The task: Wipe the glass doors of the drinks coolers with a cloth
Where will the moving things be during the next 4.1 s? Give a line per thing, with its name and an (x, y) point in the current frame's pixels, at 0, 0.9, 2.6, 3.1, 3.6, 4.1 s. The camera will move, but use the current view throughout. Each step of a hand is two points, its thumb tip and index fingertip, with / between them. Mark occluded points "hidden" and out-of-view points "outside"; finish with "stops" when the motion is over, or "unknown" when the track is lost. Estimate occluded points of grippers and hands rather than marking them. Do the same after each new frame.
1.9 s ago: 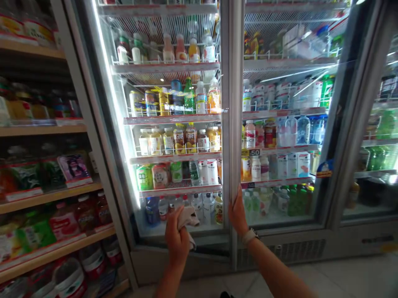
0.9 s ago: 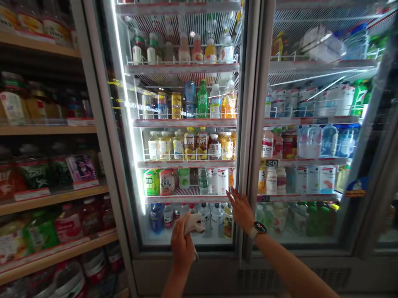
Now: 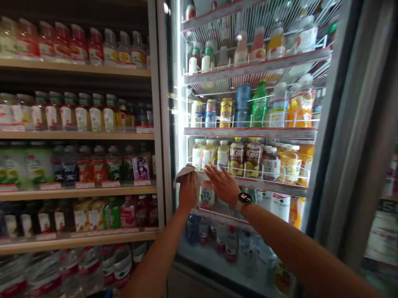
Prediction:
white cloth: (185, 173) (177, 191) (180, 183) (182, 180) (177, 185) (178, 179)
left hand: (193, 186)/(193, 172) (170, 179)/(172, 176) (184, 188)/(179, 179) (185, 188)/(179, 178) (185, 190)/(181, 178) (186, 181)/(183, 169)

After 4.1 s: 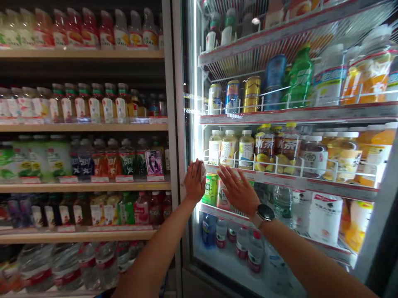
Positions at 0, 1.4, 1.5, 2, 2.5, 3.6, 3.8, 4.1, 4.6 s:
white cloth: (195, 172) (207, 197) (201, 193) (208, 215) (203, 217) (203, 212) (212, 223) (188, 208) (204, 216)
left hand: (205, 176)/(201, 161) (217, 202)/(217, 189) (206, 198)/(204, 185) (216, 221)/(216, 210) (213, 223)/(209, 212) (212, 219)/(209, 207) (219, 228)/(227, 220) (193, 210)/(188, 199) (209, 222)/(215, 213)
right hand: (223, 188)/(218, 172) (223, 188)/(218, 172) (223, 188)/(218, 172) (229, 226)/(225, 211) stops

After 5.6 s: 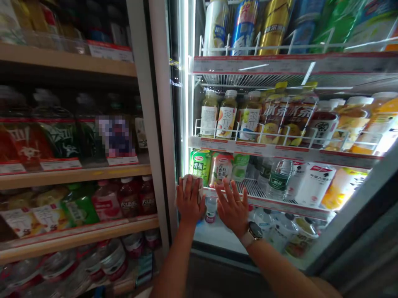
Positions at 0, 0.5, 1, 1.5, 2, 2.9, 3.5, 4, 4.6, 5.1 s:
white cloth: (191, 189) (193, 193) (198, 199) (202, 201) (197, 192) (189, 176) (186, 188) (194, 188) (194, 194) (194, 191)
left hand: (202, 193)/(196, 180) (202, 198)/(199, 184) (203, 204)/(204, 191) (214, 206)/(213, 194) (207, 197)/(201, 185) (201, 180)/(187, 166) (196, 192)/(186, 178) (203, 195)/(202, 180) (203, 197)/(198, 185) (204, 197)/(197, 184)
right hand: (219, 200)/(216, 186) (218, 199)/(216, 186) (218, 200)/(216, 187) (218, 201)/(216, 187) (218, 200)/(216, 187) (231, 187)/(227, 171) (226, 200)/(227, 184) stops

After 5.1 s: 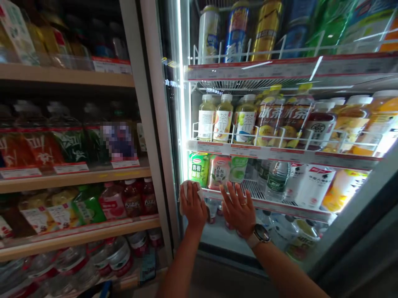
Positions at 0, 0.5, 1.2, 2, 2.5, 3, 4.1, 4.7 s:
white cloth: (192, 193) (176, 185) (193, 187) (195, 192) (204, 197) (203, 198) (184, 187) (184, 185)
left hand: (201, 199)/(194, 186) (186, 189)/(177, 175) (205, 192)/(198, 179) (203, 199)/(204, 186) (213, 203)/(218, 193) (210, 205)/(214, 195) (195, 192)/(189, 179) (191, 192)/(186, 178)

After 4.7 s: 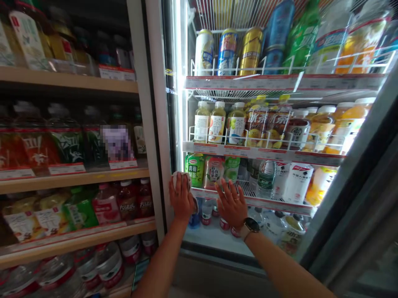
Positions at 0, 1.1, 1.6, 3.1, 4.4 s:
white cloth: (181, 184) (201, 194) (186, 184) (199, 186) (201, 194)
left hand: (187, 190)/(183, 177) (207, 202)/(214, 191) (196, 192)/(193, 178) (204, 193)/(209, 181) (209, 203)/(213, 191)

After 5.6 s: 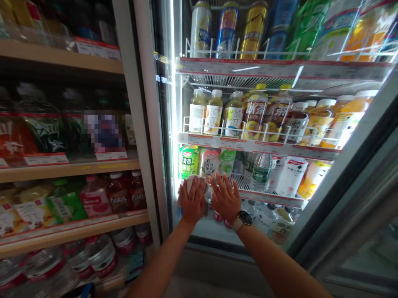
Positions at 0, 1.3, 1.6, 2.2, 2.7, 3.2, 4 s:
white cloth: (193, 187) (199, 188) (180, 177) (180, 180) (178, 176) (197, 180) (180, 170)
left hand: (203, 195)/(202, 183) (208, 195)/(207, 182) (189, 185)/(187, 171) (189, 188)/(187, 175) (188, 184)/(185, 170) (207, 190)/(204, 176) (191, 180)/(184, 165)

